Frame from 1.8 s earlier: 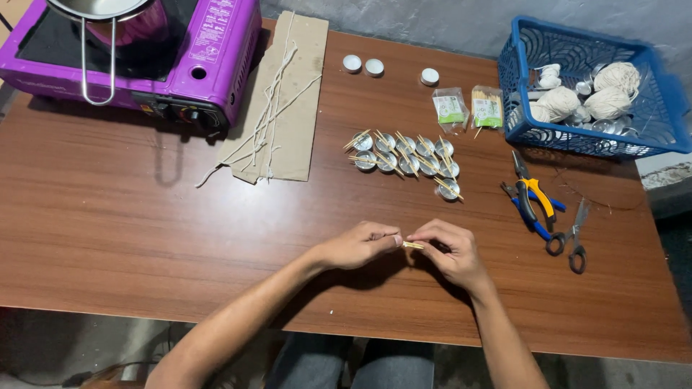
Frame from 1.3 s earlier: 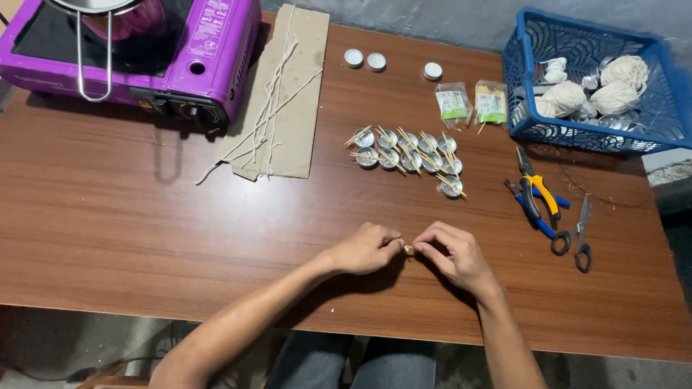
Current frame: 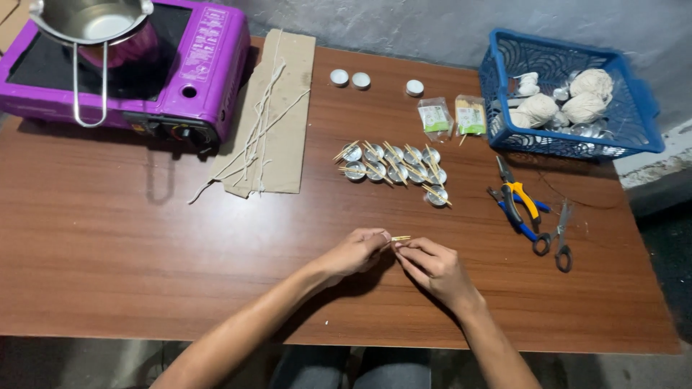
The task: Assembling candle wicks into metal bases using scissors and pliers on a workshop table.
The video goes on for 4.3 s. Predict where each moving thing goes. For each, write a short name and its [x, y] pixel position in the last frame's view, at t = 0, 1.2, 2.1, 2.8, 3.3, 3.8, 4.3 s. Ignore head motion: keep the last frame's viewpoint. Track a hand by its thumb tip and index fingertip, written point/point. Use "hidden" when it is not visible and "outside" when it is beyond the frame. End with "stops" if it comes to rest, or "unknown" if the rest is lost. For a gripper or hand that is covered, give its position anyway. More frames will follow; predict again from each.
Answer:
blue-handled wire cutters: [514, 209] [514, 209] [504, 209] [425, 246] [422, 244] [416, 242] [414, 239]
right hand: [396, 253]/[395, 254] [545, 209]/[545, 206] [510, 213]/[501, 195] [422, 250]/[433, 241] [417, 249]/[430, 240] [410, 250]/[426, 240] [405, 250]/[422, 237]

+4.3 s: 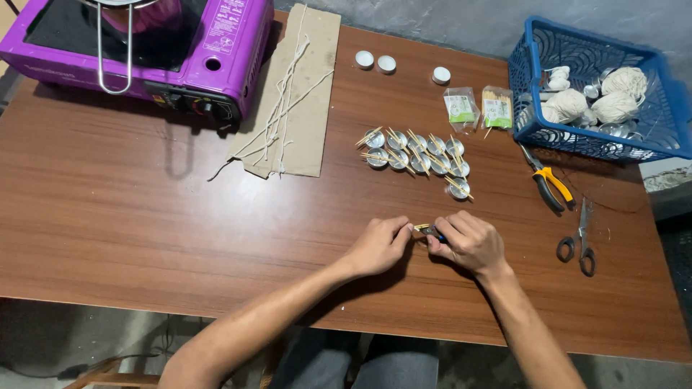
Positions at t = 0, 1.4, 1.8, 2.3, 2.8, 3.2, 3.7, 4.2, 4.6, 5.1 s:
blue-handled wire cutters: [435, 232] [529, 220] [532, 225] [524, 229] [540, 238] stops
short piece of thin copper wire: [422, 242] hidden hidden hidden hidden hidden hidden [514, 199] stops
right hand: [423, 243]/[440, 230] [520, 217]/[529, 208] [489, 239]/[487, 239] [533, 220]/[530, 221] [496, 196]/[516, 195] [427, 233]/[428, 223] [420, 237]/[423, 234] [419, 234]/[421, 230] [536, 180]/[552, 177] [539, 183]/[552, 180]

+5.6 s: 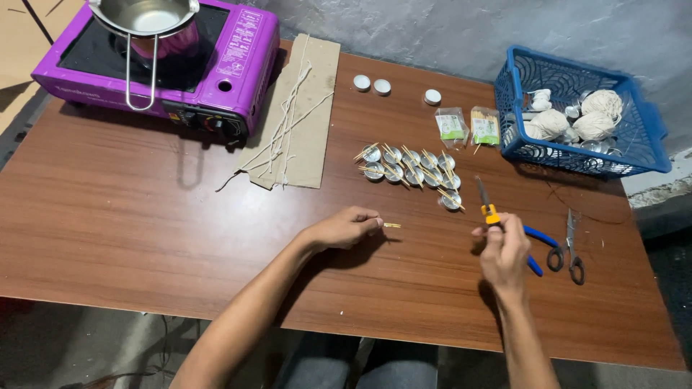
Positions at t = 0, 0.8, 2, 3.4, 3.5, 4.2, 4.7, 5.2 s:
pair of wooden toothpicks: [390, 225] [388, 225] [391, 234] [393, 237] stops
yellow and black needle-nose pliers: [490, 214] [440, 239] [434, 240] [436, 244] [435, 243] [435, 243] [436, 243] [434, 249]
left hand: [381, 219]/[373, 232] [376, 221]/[368, 237] [381, 230]/[370, 245] [382, 234]/[374, 247] stops
right hand: [488, 229]/[482, 229] [434, 253]/[449, 250] [424, 252]/[443, 254] stops

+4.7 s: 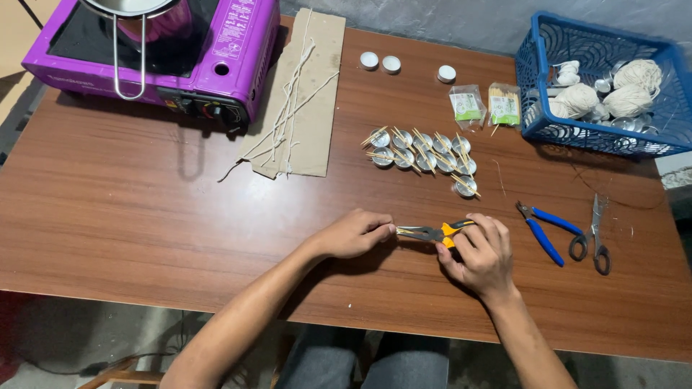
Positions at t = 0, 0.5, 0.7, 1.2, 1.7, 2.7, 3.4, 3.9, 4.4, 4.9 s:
pair of wooden toothpicks: [402, 231] [403, 233] [402, 233] [403, 234] [407, 236] [409, 234] [409, 234] [407, 231] [406, 220] [395, 199]
left hand: [390, 228]/[380, 240] [390, 230]/[382, 241] [390, 231]/[383, 243] [392, 232]/[385, 241] [393, 235]/[399, 237] [395, 233]/[404, 231] [395, 234]/[401, 236] [396, 230]/[393, 240] [395, 220]/[384, 235] [385, 202]/[386, 217]
right hand: [437, 244]/[457, 247] [437, 247]/[460, 246] [433, 245]/[451, 236] [428, 243]/[452, 227] [434, 240]/[450, 226] [438, 238]/[459, 245] [439, 238]/[462, 247] [438, 237]/[460, 245] [435, 235]/[458, 243] [442, 228]/[460, 233]

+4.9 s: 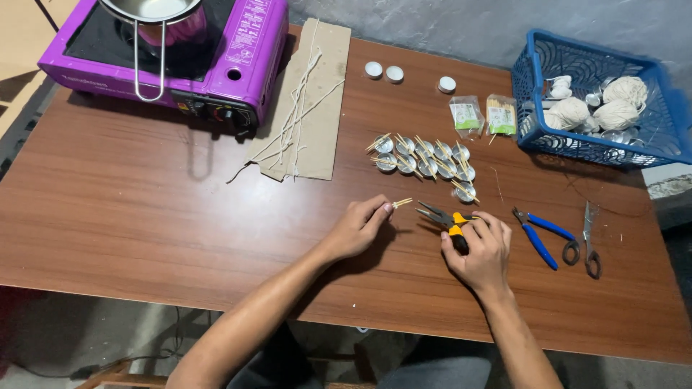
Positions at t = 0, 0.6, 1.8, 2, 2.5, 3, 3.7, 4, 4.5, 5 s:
pair of wooden toothpicks: [400, 203] [399, 205] [401, 210] [401, 210] [403, 206] [402, 208] [401, 217] stops
left hand: [390, 205]/[391, 220] [389, 209]/[384, 221] [391, 213]/[384, 223] [391, 213]/[382, 224] [391, 212]/[385, 222] [392, 212]/[388, 221] [394, 222]/[389, 229] [392, 222]/[389, 229] [396, 221]/[388, 230] [391, 217]/[381, 230]
right hand: [443, 232]/[460, 236] [441, 231]/[461, 233] [449, 277]/[449, 272] [448, 273]/[451, 275] [421, 200]/[419, 197] [415, 209]/[414, 203] [403, 216]/[402, 214] [400, 219]/[399, 216] [404, 218]/[399, 216] [427, 226]/[448, 212]

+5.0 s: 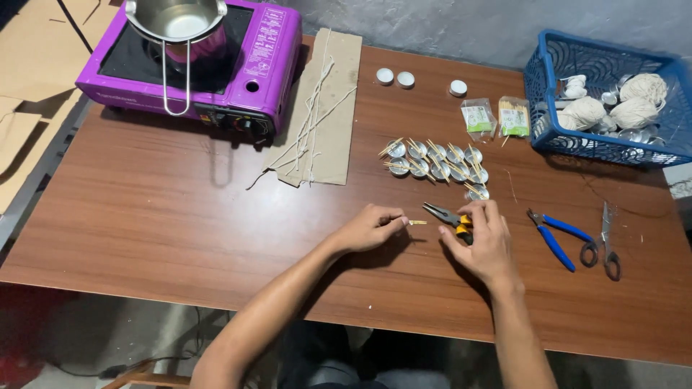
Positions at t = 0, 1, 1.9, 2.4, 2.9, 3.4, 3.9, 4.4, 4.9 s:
pair of wooden toothpicks: [415, 223] [405, 210] [416, 232] [417, 235] [418, 235] stops
yellow and black needle-nose pliers: [462, 224] [470, 228] [462, 239] [462, 242] [464, 241] [464, 241] stops
left hand: [405, 220]/[397, 233] [396, 209]/[389, 224] [408, 232]/[399, 245] [406, 232]/[397, 245] [408, 233]/[400, 246] stops
right hand: [441, 228]/[461, 215] [468, 233]/[472, 236] [445, 250]/[460, 249] [448, 252]/[466, 252] [448, 252]/[463, 249] [451, 251]/[462, 249] [452, 254]/[476, 260] [443, 261]/[472, 244] [444, 258]/[462, 233]

